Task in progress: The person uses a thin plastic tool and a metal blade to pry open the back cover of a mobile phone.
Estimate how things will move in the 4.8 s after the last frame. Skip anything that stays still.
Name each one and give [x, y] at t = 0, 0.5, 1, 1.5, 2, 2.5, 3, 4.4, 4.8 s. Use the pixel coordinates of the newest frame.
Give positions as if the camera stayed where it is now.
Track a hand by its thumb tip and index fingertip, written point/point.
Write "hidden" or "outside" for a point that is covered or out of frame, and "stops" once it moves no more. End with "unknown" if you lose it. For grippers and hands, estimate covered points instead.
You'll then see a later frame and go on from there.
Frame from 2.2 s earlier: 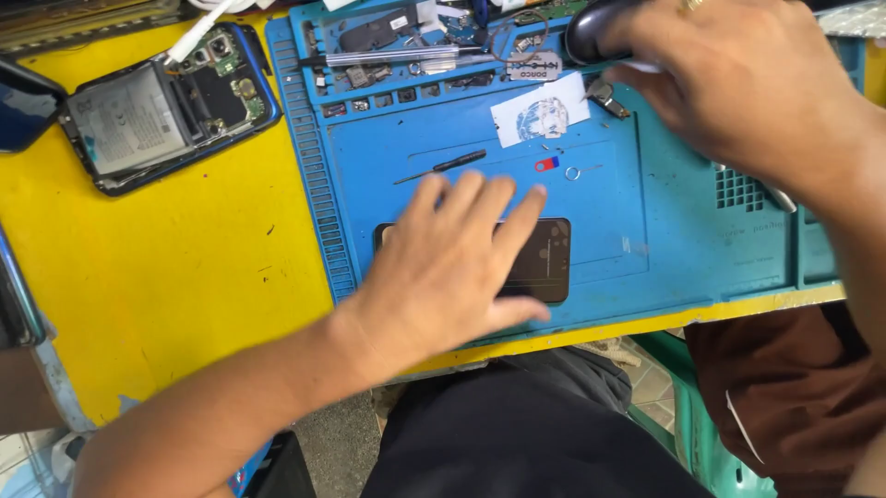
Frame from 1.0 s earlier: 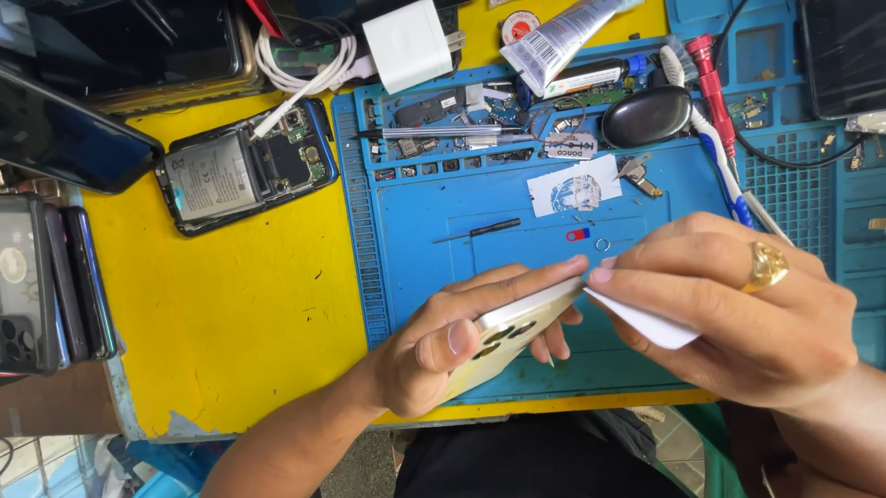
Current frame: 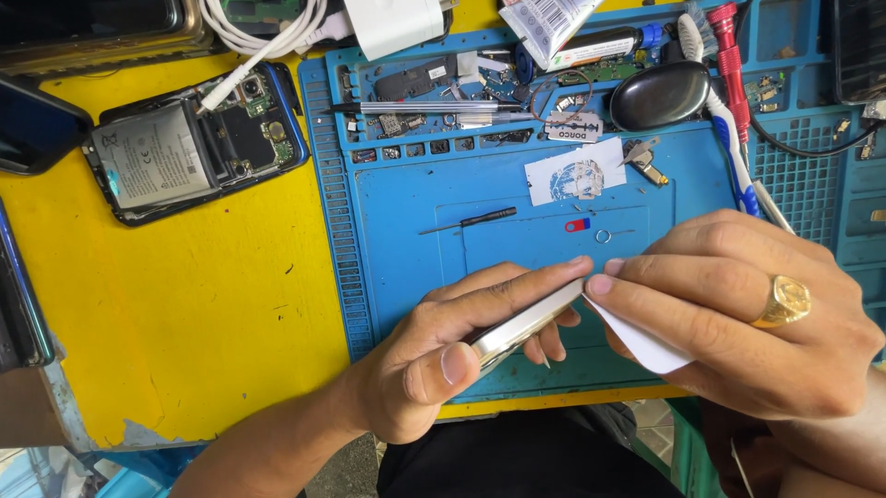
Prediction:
cream-gold smartphone: [518, 329] [533, 323] [540, 331] [504, 352] [528, 371] [529, 371] [530, 372] [527, 367] [391, 272]
thin white plastic pry card: [642, 338] [625, 350] [624, 361] [666, 333] [665, 378] [657, 374] [653, 373] [647, 371] [659, 277]
left hand: [463, 348]/[578, 272] [486, 360]/[579, 266] [498, 362]/[582, 265] [437, 353]/[574, 277] [456, 411]/[583, 305] [462, 420]/[580, 303] [455, 422]/[580, 301] [459, 421]/[576, 302] [208, 227]/[388, 115]
right hand: [608, 303]/[594, 278] [592, 321]/[583, 285] [595, 335]/[576, 299] [611, 293]/[614, 280] [593, 339]/[612, 319] [584, 324]/[609, 310] [588, 322]/[608, 309] [589, 325]/[603, 306] [602, 265]/[604, 250]

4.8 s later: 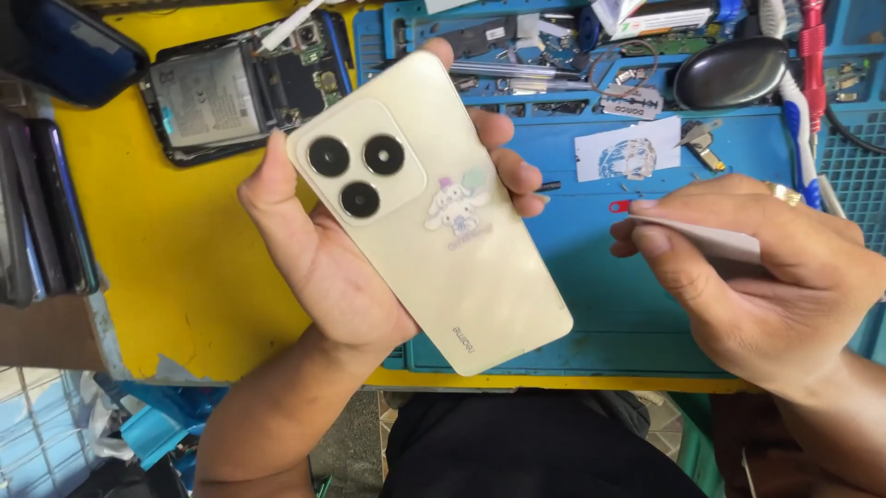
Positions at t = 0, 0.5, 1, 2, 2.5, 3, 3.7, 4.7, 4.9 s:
cream-gold smartphone: [432, 214] [423, 206] [428, 215] [445, 249] [471, 229] [534, 302] [529, 303] [540, 314] [541, 314]
thin white plastic pry card: [703, 241] [666, 251] [658, 245] [667, 283] [654, 270] [735, 293] [731, 313] [732, 316] [732, 325]
left hand: [272, 141]/[450, 50] [257, 140]/[432, 71] [269, 158]/[486, 108] [279, 179]/[465, 90] [421, 218]/[427, 95] [505, 322]/[509, 292] [497, 320]/[495, 292] [510, 333]/[510, 296] [512, 332]/[508, 299]
right hand: [645, 225]/[648, 212] [620, 248]/[611, 222] [613, 235]/[608, 216] [623, 293]/[616, 276] [612, 282]/[603, 248] [676, 290]/[685, 275] [696, 281]/[707, 283] [696, 315]/[684, 294] [702, 319]/[684, 304]

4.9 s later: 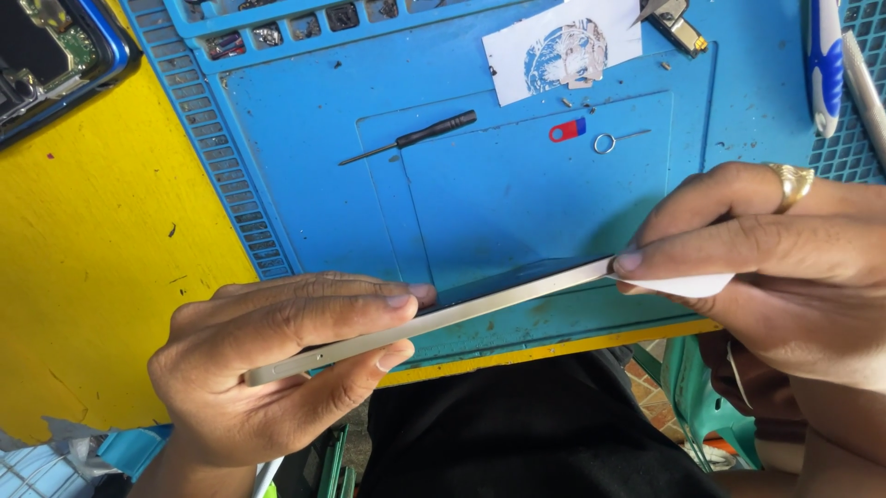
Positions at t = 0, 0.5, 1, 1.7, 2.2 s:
cream-gold smartphone: [435, 318] [435, 321] [451, 335] stops
thin white plastic pry card: [676, 285] [675, 289] [669, 324] [661, 327] [661, 315]
left hand: [399, 349]/[388, 308] [400, 358]/[390, 309] [400, 385]/[399, 340] [409, 381]/[401, 341] [418, 374]/[409, 336]
right hand: [641, 279]/[616, 266] [639, 283]/[619, 280] [653, 323]/[626, 291] [669, 305]/[635, 303] [658, 332]/[628, 293]

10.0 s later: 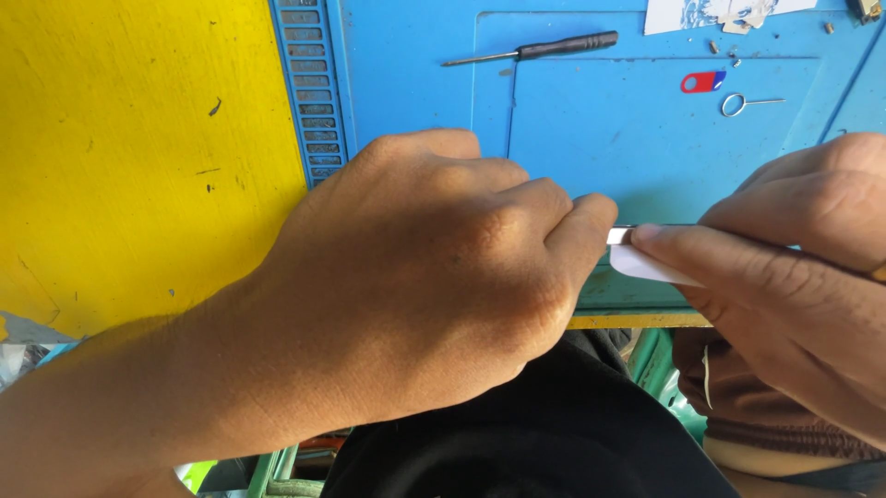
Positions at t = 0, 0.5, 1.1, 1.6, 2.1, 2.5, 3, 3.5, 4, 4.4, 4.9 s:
cream-gold smartphone: [616, 237] [612, 233] [506, 174] [526, 165] [510, 171] [514, 172] [528, 165] [535, 143] [505, 131] [510, 131] [513, 132]
thin white plastic pry card: hidden hidden [712, 172] [683, 200] [660, 207] [654, 206] [671, 193] [699, 152] [673, 167] [664, 167] [654, 162]
left hand: [502, 233]/[517, 276] [512, 230]/[511, 279] [489, 174]/[495, 123] [547, 191]/[559, 139] [546, 188]/[544, 148] [553, 187]/[553, 149] [547, 180]/[552, 144] [533, 158]/[544, 122] [537, 156]/[552, 100] [551, 147]/[553, 101] [558, 154]/[565, 104]

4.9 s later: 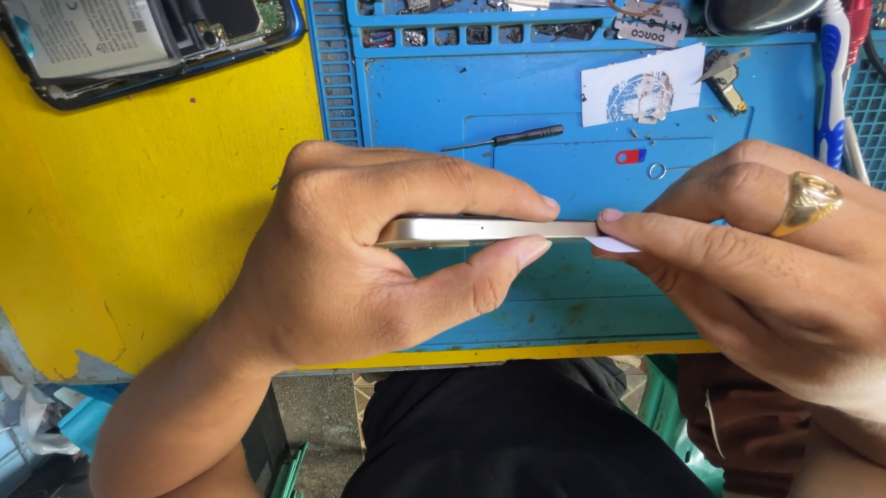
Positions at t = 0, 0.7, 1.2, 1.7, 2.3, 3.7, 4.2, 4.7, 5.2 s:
cream-gold smartphone: [507, 231] [536, 247] [521, 249] [518, 254] [521, 251] [517, 261] [516, 266] [517, 271] [526, 240]
thin white plastic pry card: [615, 245] [646, 253] [630, 266] [611, 267] [632, 269] [609, 275] [617, 283] [602, 283] [636, 232]
left hand: [539, 246]/[541, 213] [522, 236]/[548, 235] [544, 245]/[553, 233] [543, 255]/[552, 237] [543, 250]/[556, 240] [554, 264]/[560, 247] [553, 269]/[565, 251] [558, 265]/[566, 255] [544, 232]/[549, 237]
right hand: [618, 240]/[600, 208] [626, 259]/[621, 225] [639, 259]/[618, 228] [636, 268]/[602, 226] [635, 256]/[622, 235] [636, 268]/[604, 231] [627, 272]/[612, 246] [628, 270]/[595, 243] [590, 243]/[598, 171]

